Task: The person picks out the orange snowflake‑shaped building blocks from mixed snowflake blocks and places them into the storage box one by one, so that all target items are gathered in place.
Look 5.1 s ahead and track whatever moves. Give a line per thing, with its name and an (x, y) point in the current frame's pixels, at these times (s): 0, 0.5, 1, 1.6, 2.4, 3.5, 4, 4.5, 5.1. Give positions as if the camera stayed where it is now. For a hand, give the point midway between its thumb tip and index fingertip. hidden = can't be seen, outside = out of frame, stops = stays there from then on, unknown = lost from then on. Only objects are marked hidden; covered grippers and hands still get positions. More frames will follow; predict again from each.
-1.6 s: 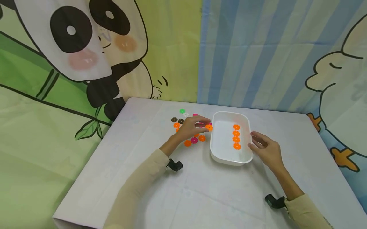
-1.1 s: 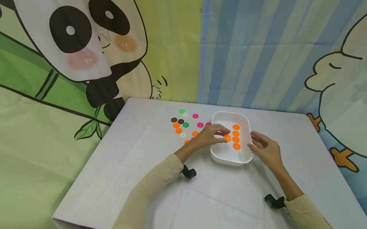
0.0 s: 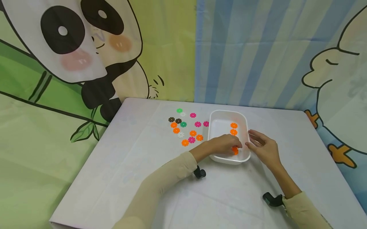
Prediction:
orange snowflake block: (193, 133) (193, 133) (193, 133) (193, 133) (193, 133) (194, 134) (193, 133) (192, 132) (198, 128)
left hand: (237, 151) (237, 152) (236, 147) (219, 136) (190, 131) (193, 134) (194, 131) (192, 133) (198, 127)

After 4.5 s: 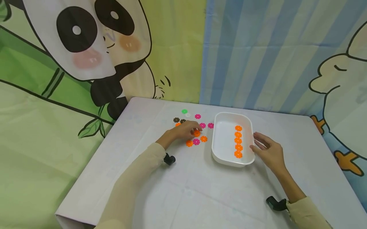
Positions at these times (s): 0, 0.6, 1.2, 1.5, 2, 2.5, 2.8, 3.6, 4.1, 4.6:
orange snowflake block: (197, 133) (203, 129) (221, 121) (230, 121) (233, 123) (232, 125) stops
left hand: (197, 134) (203, 128) (221, 122) (229, 122) (233, 123) (233, 124) (232, 125) (231, 125) (231, 122) (217, 114)

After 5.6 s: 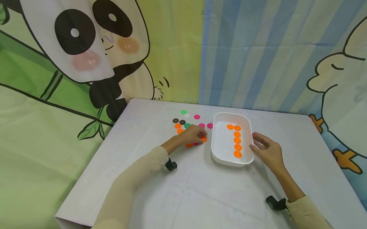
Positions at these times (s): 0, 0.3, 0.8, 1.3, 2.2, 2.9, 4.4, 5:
orange snowflake block: (204, 139) (204, 139) (204, 139) (203, 139) (203, 137) (206, 125) (241, 112) (236, 122)
left hand: (205, 140) (205, 140) (204, 140) (205, 138) (202, 139) (206, 126) (241, 113) (236, 123)

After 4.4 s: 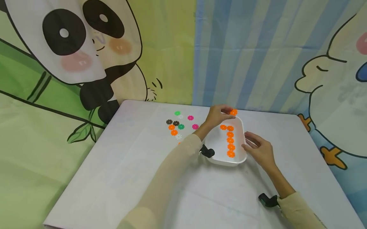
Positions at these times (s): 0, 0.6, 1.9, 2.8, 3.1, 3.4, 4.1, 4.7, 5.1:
orange snowflake block: (233, 112) (229, 122) (225, 131) stops
left hand: (233, 113) (229, 123) (224, 131) (223, 132) (225, 128) (216, 121) (175, 123) (171, 128) (170, 127)

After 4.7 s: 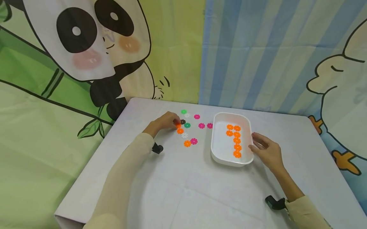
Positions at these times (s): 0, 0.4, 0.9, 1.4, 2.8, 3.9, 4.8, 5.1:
orange snowflake block: (178, 126) (178, 126) (178, 125) (177, 125) (211, 122) (229, 135) stops
left hand: (177, 126) (177, 126) (178, 126) (177, 126) (211, 123) (229, 136) stops

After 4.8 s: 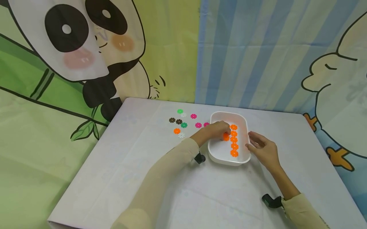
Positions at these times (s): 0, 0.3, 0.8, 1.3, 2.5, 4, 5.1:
orange snowflake block: (177, 131) (177, 131) (177, 131) (177, 131) (177, 131) (211, 129) (227, 143)
left hand: (225, 138) (226, 138) (226, 138) (227, 138) (177, 132) (212, 128) (229, 143)

